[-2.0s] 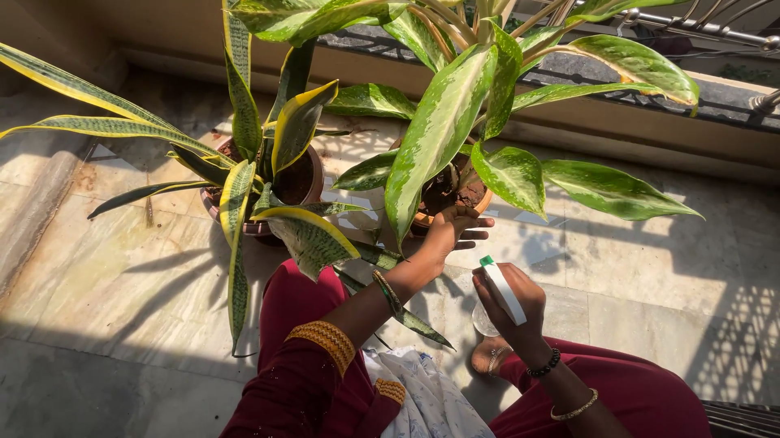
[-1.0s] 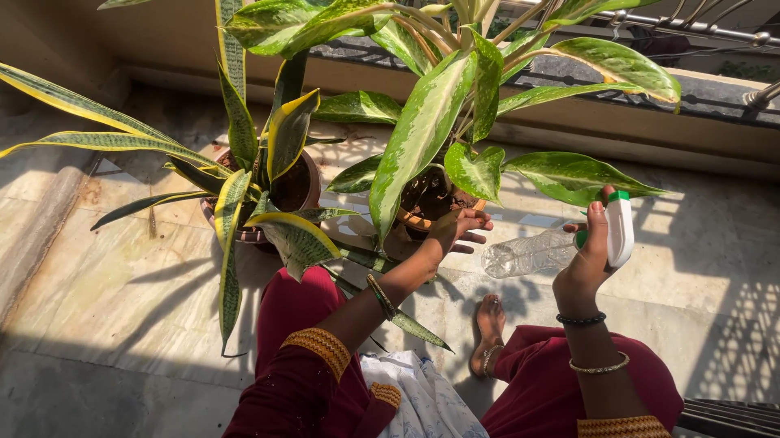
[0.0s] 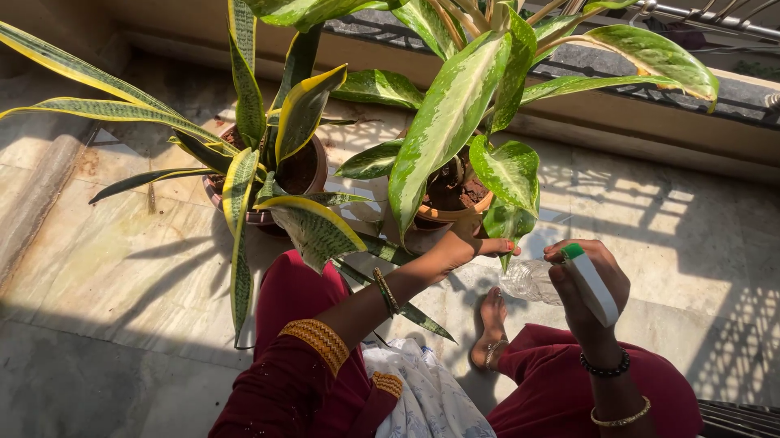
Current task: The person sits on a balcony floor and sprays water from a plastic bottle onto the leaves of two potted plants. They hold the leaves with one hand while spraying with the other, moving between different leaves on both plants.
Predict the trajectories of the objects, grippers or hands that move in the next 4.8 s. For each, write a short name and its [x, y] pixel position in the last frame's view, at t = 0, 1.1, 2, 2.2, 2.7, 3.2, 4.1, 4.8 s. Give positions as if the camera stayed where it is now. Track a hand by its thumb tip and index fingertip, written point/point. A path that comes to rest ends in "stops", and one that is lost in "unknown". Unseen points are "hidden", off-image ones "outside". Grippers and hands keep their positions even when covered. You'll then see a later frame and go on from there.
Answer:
clear plastic spray bottle with white and green trigger head: [561, 280] [571, 283] [560, 306] [552, 307] [550, 297] [551, 284] [551, 275] [542, 273]
left hand: [510, 247]/[514, 230] [521, 298]/[483, 223] [514, 293]/[501, 216] [507, 288]/[500, 213] [500, 290]/[503, 215] [489, 289]/[500, 218] [483, 295]/[501, 231] [482, 296]/[501, 230]
right hand: [553, 265]/[556, 254] [536, 274]/[547, 267] [527, 297]/[544, 295] [521, 295]/[543, 295] [519, 292]/[538, 288] [522, 276]/[537, 274] [524, 262]/[536, 267] [516, 260]/[529, 264]

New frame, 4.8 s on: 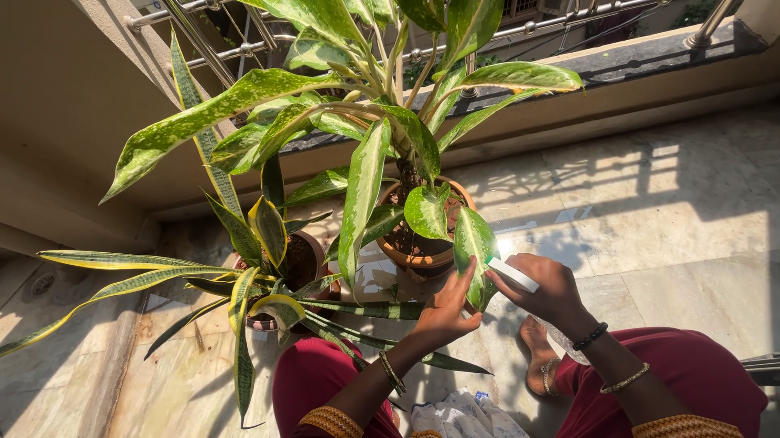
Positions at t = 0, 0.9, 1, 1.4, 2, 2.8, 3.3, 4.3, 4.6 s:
clear plastic spray bottle with white and green trigger head: [519, 280] [515, 282] [517, 280] [514, 287] [514, 275] [535, 296] [539, 298] [481, 287] [462, 297]
left hand: [480, 319]/[472, 254] [476, 314]/[452, 251] [475, 313]/[456, 252] [474, 316]/[461, 252] [478, 320]/[466, 262] [466, 319]/[479, 266] [473, 329]/[479, 278] [406, 258]/[399, 242] [398, 253]/[419, 241]
right hand: [492, 276]/[506, 276] [483, 281]/[500, 278] [487, 279]/[501, 276] [485, 287]/[498, 284] [483, 269]/[493, 263] [487, 252]/[496, 251] [493, 250]/[502, 248] [453, 283]/[467, 277] [433, 294]/[445, 285]

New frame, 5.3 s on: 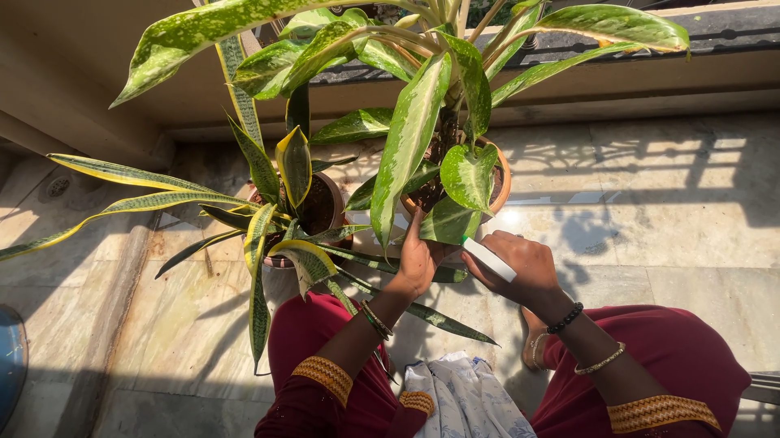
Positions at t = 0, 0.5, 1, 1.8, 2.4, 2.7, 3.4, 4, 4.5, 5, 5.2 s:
clear plastic spray bottle with white and green trigger head: [492, 263] [514, 244] [524, 268] [513, 233] [544, 268] [542, 267] [503, 234] [485, 251] [460, 254] [448, 247] [451, 244]
left hand: [417, 210]/[450, 208] [405, 206]/[439, 199] [415, 209]/[445, 205] [428, 207]/[453, 208] [423, 212]/[449, 209] [424, 214]/[445, 207] [434, 219]/[453, 218] [398, 227]/[407, 221] [381, 237]/[386, 228] [388, 237]/[396, 230] [395, 232]/[410, 226]
right hand: [464, 258]/[481, 253] [487, 235]/[503, 237] [485, 228]/[497, 225] [485, 221]/[499, 222] [508, 210]/[518, 208] [505, 216]/[516, 209] [474, 229]/[492, 227] [453, 244]/[461, 230] [429, 243]/[437, 236] [425, 246]/[428, 235] [433, 243]/[437, 235]

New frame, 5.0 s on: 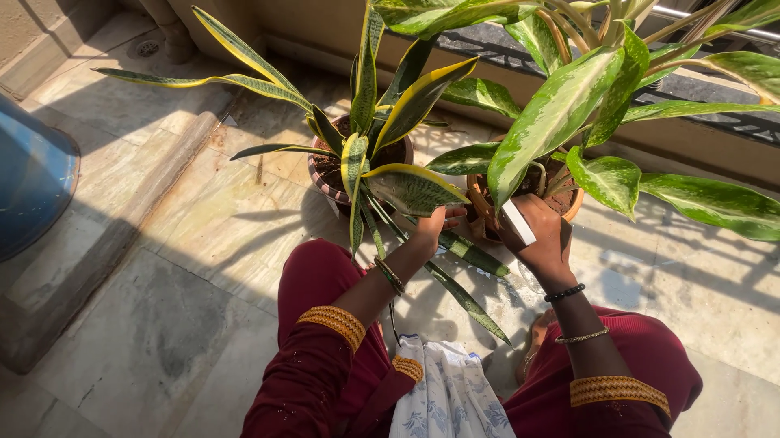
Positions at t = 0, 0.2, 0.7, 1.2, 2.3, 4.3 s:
clear plastic spray bottle with white and green trigger head: [519, 225] [522, 223] [523, 230] [524, 229] [561, 233] [601, 262]
left hand: [444, 202]/[453, 198] [455, 199]/[471, 199] [472, 173]/[488, 169] [462, 168]/[481, 161] outside [621, 203]/[600, 178]
right hand: [497, 216]/[503, 207] [505, 216]/[511, 210] [504, 223]/[512, 216] [510, 225]/[514, 215] [551, 227]/[571, 212] [622, 261]/[617, 258]

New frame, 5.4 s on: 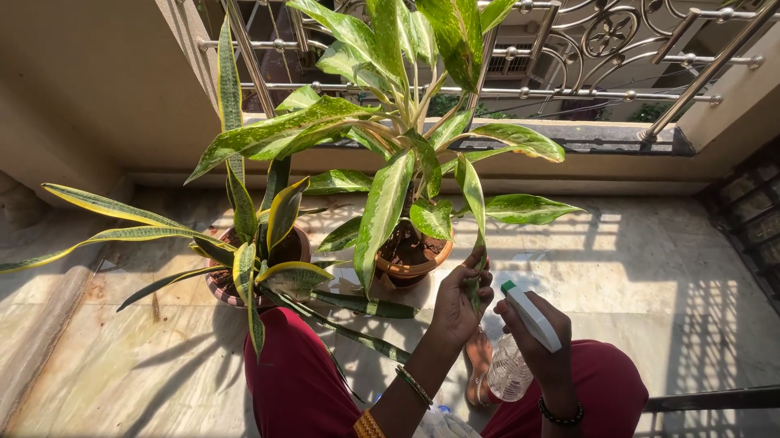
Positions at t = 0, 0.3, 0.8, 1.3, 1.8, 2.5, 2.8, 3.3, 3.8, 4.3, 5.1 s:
clear plastic spray bottle with white and green trigger head: [518, 343] [511, 344] [507, 341] [501, 334] [498, 325] [505, 302] [505, 293] [500, 290] [491, 308] [465, 312] [434, 275]
left hand: [473, 268]/[483, 248] [481, 263]/[476, 258] [465, 259]/[462, 248] [449, 262]/[460, 258] [454, 264]/[463, 256] [456, 278]/[439, 247] [451, 280]/[448, 251] [435, 305]/[447, 250] [416, 241]/[423, 202] [416, 236]/[436, 214] [447, 200]/[454, 182]
right hand: [502, 306]/[500, 305] [496, 306]/[493, 301] [485, 302]/[487, 299] [471, 295]/[479, 294] [473, 281]/[477, 280] [485, 251]/[490, 247] [486, 240]/[491, 235] [486, 244]/[488, 236] [486, 265]/[488, 255] [449, 284]/[446, 275] [454, 242]/[441, 242]

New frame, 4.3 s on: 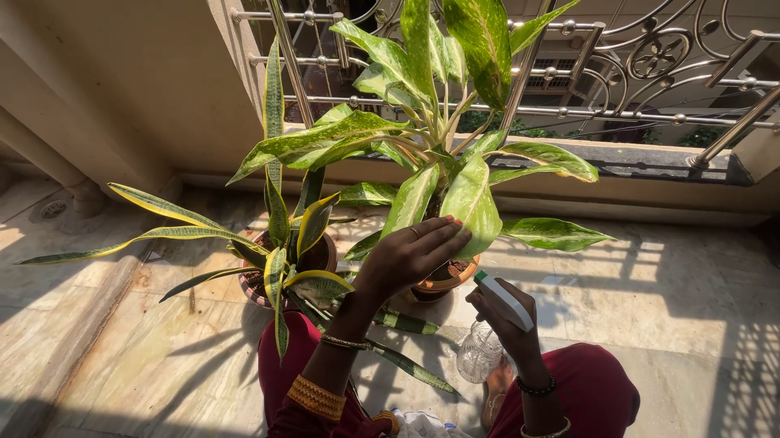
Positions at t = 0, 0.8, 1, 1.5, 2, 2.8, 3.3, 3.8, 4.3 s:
clear plastic spray bottle with white and green trigger head: [491, 328] [461, 290] [465, 279] [489, 273] [495, 285] [542, 216] [537, 226] [533, 222] [541, 249]
left hand: [445, 249]/[466, 229] [478, 215]/[486, 198] [507, 209]/[513, 191] [533, 210]/[555, 185] [559, 220]/[582, 201] [583, 264]/[594, 254] [567, 284]/[588, 270] [560, 272]/[582, 257] [531, 258]/[529, 214]
right hand: [476, 299]/[473, 290] [483, 258]/[470, 257] [497, 242]/[484, 243] [530, 238]/[519, 238] [536, 235]/[539, 226] [518, 249]/[519, 228] [516, 256]/[519, 233] [513, 263]/[517, 240] [527, 244]/[520, 236]

